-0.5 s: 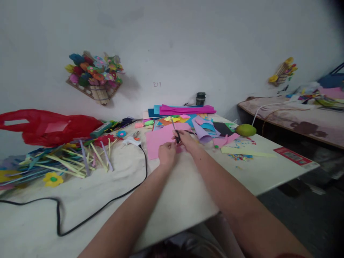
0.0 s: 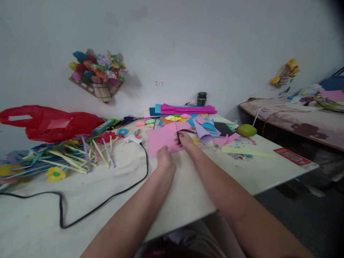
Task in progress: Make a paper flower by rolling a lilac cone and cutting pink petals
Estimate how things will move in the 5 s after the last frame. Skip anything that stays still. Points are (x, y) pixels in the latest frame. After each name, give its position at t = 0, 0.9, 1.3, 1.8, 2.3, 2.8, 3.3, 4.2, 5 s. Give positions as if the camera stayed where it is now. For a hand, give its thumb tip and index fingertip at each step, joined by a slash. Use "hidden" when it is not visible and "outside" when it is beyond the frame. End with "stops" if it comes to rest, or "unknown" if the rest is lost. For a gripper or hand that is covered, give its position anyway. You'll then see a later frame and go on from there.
pink paper sheet: (162, 139) (164, 138) (164, 134) (162, 136) (159, 135) (156, 137) (156, 136) (162, 144) (164, 151)
black-handled scissors: (178, 135) (180, 135) (175, 134) (169, 137) (167, 136) (171, 137) (177, 136) (181, 129) (178, 134)
left hand: (167, 146)/(166, 146) (174, 148)/(174, 146) (165, 143)/(166, 143) (164, 140)/(162, 141) (168, 135)/(166, 135) (159, 138)/(159, 135) (161, 137)/(158, 133) (138, 133)/(156, 131) (152, 140)/(156, 139)
right hand: (175, 133)/(175, 134) (177, 132)/(177, 134) (170, 138)/(174, 135) (172, 143)/(169, 137) (170, 143)/(165, 134) (166, 141)/(166, 133) (171, 135)/(174, 134) (175, 135)/(177, 129) (173, 139)/(174, 134)

